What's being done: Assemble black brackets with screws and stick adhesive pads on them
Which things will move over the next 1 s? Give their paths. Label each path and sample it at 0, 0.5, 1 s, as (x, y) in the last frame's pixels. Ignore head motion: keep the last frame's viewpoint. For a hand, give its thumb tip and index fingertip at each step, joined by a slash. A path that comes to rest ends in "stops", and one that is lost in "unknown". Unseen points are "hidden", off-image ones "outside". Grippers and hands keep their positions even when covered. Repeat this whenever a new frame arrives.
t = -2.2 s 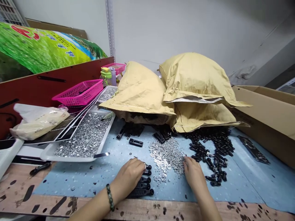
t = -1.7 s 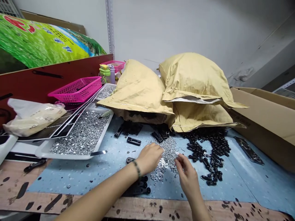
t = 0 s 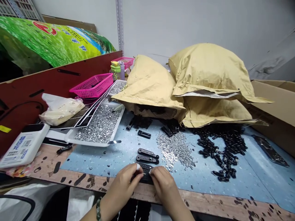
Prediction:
left hand: (141, 173)/(142, 176) (148, 178)/(151, 183) (151, 183)/(152, 156)

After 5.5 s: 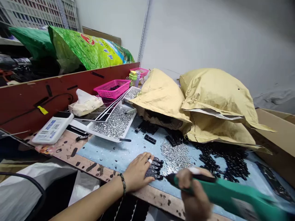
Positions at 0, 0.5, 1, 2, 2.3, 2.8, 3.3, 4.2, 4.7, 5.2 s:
green electric screwdriver: (228, 195) outside outside outside outside outside hidden hidden hidden hidden
white sheet of black adhesive pads: (134, 210) (134, 210) outside outside outside outside outside stops
long strip of black adhesive pads: hidden outside outside outside outside outside (161, 216) (141, 190) (141, 186) (137, 187)
left hand: (155, 179)/(154, 157) (124, 210)/(126, 190) unknown

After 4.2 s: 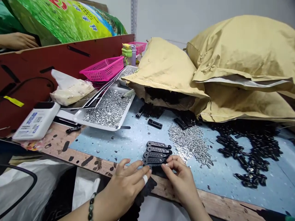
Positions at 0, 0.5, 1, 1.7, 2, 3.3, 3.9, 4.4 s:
long strip of black adhesive pads: (143, 193) (142, 188) (137, 190) (137, 183) (135, 183) (133, 181) (134, 184) hidden
left hand: (145, 181)/(154, 173) (145, 181)/(153, 173) (140, 178)/(153, 170) (139, 175)/(149, 164) (139, 175)/(148, 164) (139, 163)/(150, 153) (138, 167)/(151, 156) (142, 161)/(154, 152)
right hand: (163, 162)/(166, 172) (163, 162)/(166, 172) (162, 166)/(167, 165) (158, 156)/(162, 166) (157, 155)/(162, 165) (159, 157)/(160, 164) (159, 151)/(162, 159) (154, 160)/(151, 162)

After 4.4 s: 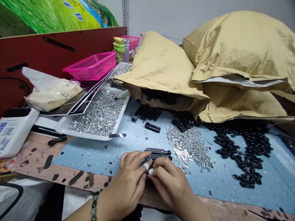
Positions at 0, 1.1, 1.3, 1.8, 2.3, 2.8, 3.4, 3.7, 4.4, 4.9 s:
bunch of black brackets: (158, 159) (158, 159) (158, 159) (158, 159) (158, 159) (158, 159) (158, 159) (158, 159) (162, 167) (148, 173)
left hand: (142, 175)/(155, 163) (140, 173)/(153, 162) (140, 172)/(152, 162) (145, 170)/(156, 159) (140, 166)/(153, 151) (141, 166)/(152, 153) (149, 169)/(156, 150) (151, 177)/(158, 149) (157, 181)/(158, 157) (128, 163)/(135, 163)
right hand: (156, 175)/(152, 178) (161, 152)/(165, 161) (161, 151)/(165, 162) (161, 154)/(168, 162) (162, 164)/(160, 171) (161, 147)/(163, 158) (162, 149)/(169, 151) (158, 172)/(159, 153) (194, 173)/(188, 151) (158, 147)/(157, 157)

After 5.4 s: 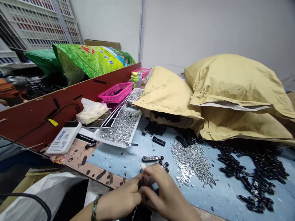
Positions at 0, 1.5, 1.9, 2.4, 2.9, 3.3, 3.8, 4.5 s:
left hand: (139, 194)/(156, 182) (146, 194)/(157, 183) (149, 194)/(157, 183) (155, 200)/(158, 184) (147, 201)/(154, 177) (142, 190)/(149, 174) (142, 191)/(151, 175) (148, 185)/(155, 173)
right hand: (150, 181)/(144, 169) (162, 178)/(160, 178) (163, 178)/(160, 180) (164, 179)/(166, 180) (152, 192)/(150, 192) (158, 166)/(161, 167) (157, 165)/(160, 168) (161, 168)/(164, 165)

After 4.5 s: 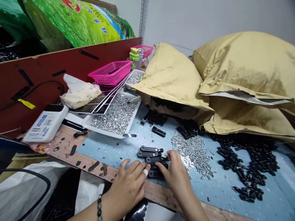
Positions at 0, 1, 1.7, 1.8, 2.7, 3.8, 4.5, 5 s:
white sheet of black adhesive pads: (150, 212) outside outside outside outside outside outside hidden
short strip of black adhesive pads: hidden hidden outside outside hidden outside (138, 212) hidden
left hand: (146, 179)/(154, 167) outside outside outside outside outside (148, 220)/(153, 212) (142, 187)/(150, 172)

